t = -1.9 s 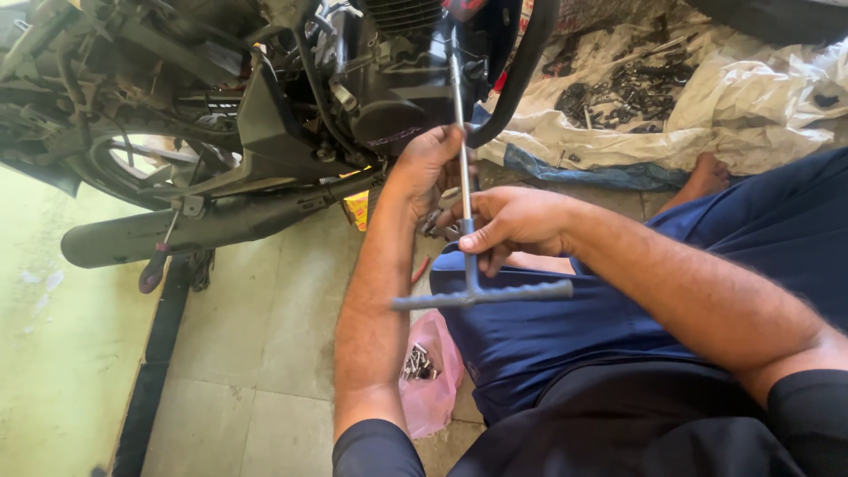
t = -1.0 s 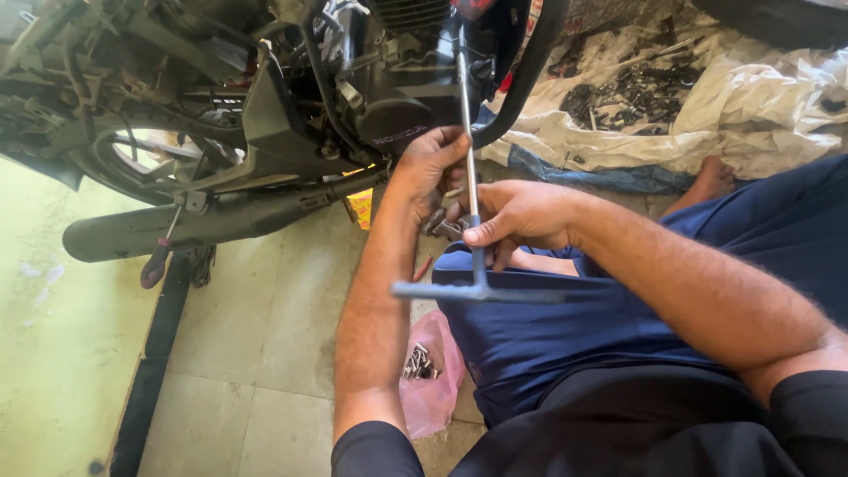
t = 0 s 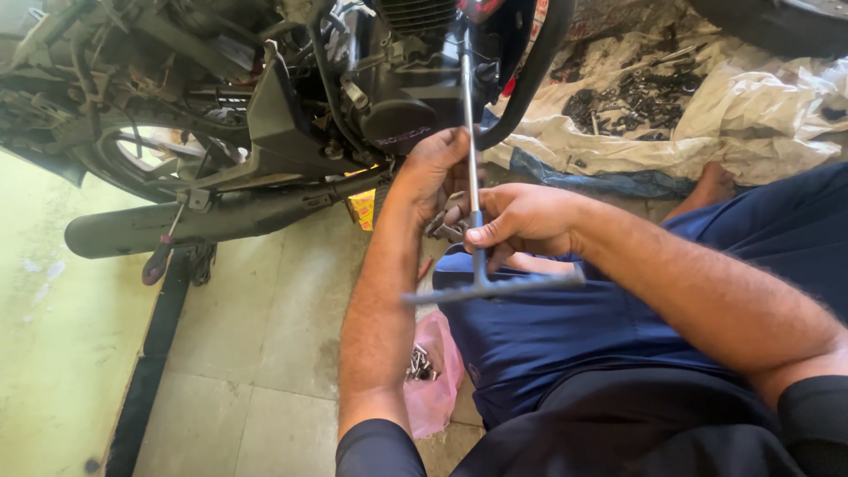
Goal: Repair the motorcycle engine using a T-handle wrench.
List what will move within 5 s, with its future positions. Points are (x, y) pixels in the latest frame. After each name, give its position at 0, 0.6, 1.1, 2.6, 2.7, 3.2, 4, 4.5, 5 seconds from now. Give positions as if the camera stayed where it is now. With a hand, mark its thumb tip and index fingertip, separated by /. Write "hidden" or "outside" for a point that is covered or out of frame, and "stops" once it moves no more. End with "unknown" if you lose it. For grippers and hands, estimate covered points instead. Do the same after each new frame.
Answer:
left hand: (470, 132)/(481, 128) (467, 134)/(483, 123) (467, 142)/(481, 128) (470, 144)/(481, 131) (474, 144)/(478, 132) (474, 142)/(477, 133) (431, 168)/(427, 146) (455, 327)/(421, 271) (457, 297)/(427, 262)
right hand: (472, 238)/(444, 224) (482, 238)/(445, 213) (487, 238)/(449, 211) (481, 235)/(444, 215) (471, 231)/(446, 222) (469, 237)/(446, 224) (468, 223)/(439, 207) (459, 225)/(432, 206) (454, 222)/(428, 205)

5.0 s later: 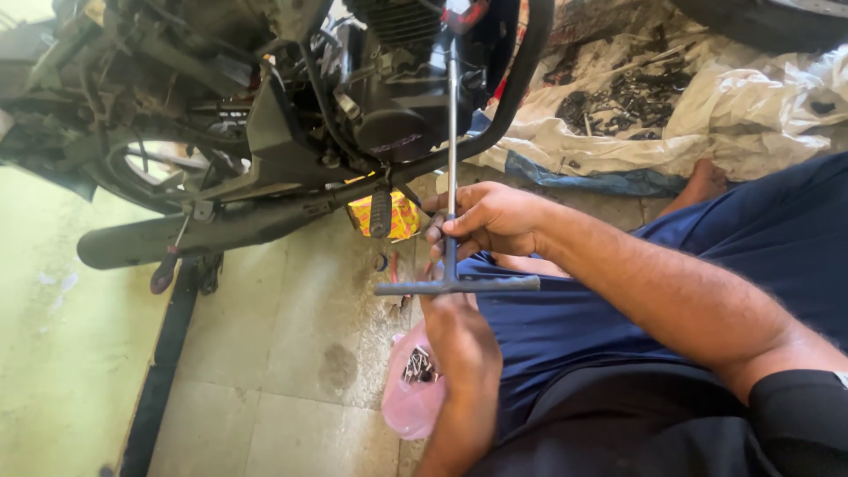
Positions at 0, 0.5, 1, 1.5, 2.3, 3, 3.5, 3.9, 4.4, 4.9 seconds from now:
T-handle socket wrench: (452, 196) (455, 195) (460, 198) (451, 206) (454, 208) (455, 210) (451, 223) (421, 248) (423, 221) (424, 208)
left hand: (451, 300)/(422, 266) (492, 295)/(450, 267) (465, 298)/(474, 276) (420, 284)/(423, 270) (365, 299)/(391, 283) (358, 297)/(382, 282) (391, 293)/(404, 285) (349, 356)/(370, 322) (418, 323)/(389, 298) (420, 304)/(368, 283)
right hand: (448, 226)/(424, 210) (452, 219)/(430, 202) (468, 278)/(459, 260) (473, 288)/(469, 259) (479, 307)/(481, 295) (476, 305)/(471, 293) (443, 249)/(426, 242) (416, 271)/(410, 272) (418, 234)/(407, 231) (419, 213)/(396, 208)

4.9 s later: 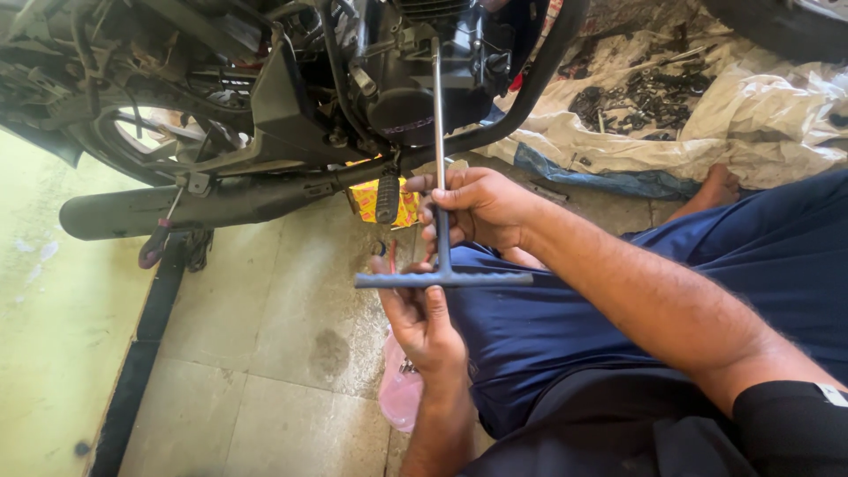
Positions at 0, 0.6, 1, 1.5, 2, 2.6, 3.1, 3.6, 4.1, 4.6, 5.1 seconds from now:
T-handle socket wrench: (441, 186) (435, 182) (428, 175) (448, 170) (431, 181) (436, 190) (440, 189) (439, 190) (449, 188) (446, 194) (449, 195)
left hand: (433, 286)/(378, 263) (479, 272)/(433, 217) (471, 261)/(419, 211) (540, 289)/(486, 218) (414, 262)/(423, 249) (544, 370)/(542, 319) (317, 342)/(320, 319) (329, 261)/(336, 250) (429, 101)/(417, 78) (459, 97)/(434, 50) (451, 89)/(431, 53)
right hand: (435, 191)/(411, 186) (455, 193)/(404, 197) (485, 264)/(438, 265) (542, 295)/(471, 206) (421, 276)/(431, 287) (433, 230)/(422, 218) (445, 204)/(422, 207) (439, 214)/(413, 199) (453, 204)/(435, 202) (457, 221)/(423, 206) (454, 223)/(437, 218)

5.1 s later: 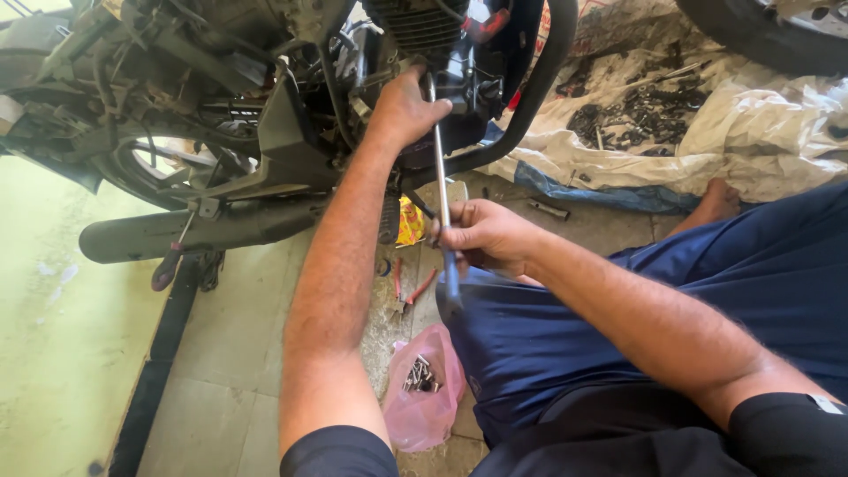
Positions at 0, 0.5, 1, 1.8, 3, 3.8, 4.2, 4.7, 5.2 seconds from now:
T-handle socket wrench: (444, 209) (443, 213) (447, 207) (441, 219) (464, 248) (592, 272) (626, 280) (641, 277) (635, 272)
left hand: (445, 106)/(426, 72) (445, 106)/(421, 67) (444, 100)/(420, 70) (436, 91)/(421, 90) (430, 73)/(425, 75) (502, 220)/(495, 208) (526, 233)/(515, 218) (449, 379)/(450, 369) (438, 357)/(439, 349)
right hand: (447, 237)/(432, 232) (452, 240)/(424, 227) (447, 233)/(435, 231) (443, 245)/(430, 234) (466, 318)/(459, 299) (584, 321)/(578, 302) (622, 329)/(611, 307) (640, 318)/(635, 308) (631, 314)/(626, 300)

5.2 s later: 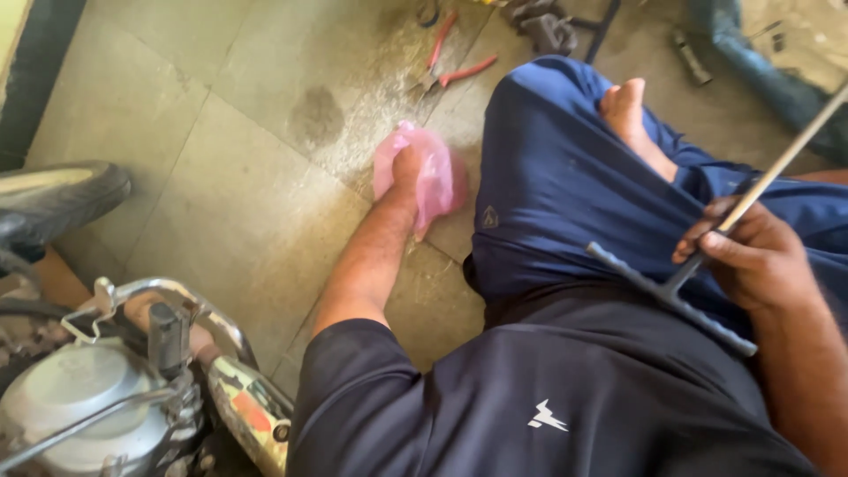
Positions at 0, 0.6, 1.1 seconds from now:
T-handle socket wrench: (753, 195) (725, 190) (731, 181)
left hand: (443, 188)/(447, 179) (427, 150)/(438, 144) outside
right hand: (706, 238)/(712, 220) (678, 231)/(677, 211) (682, 224)/(683, 206)

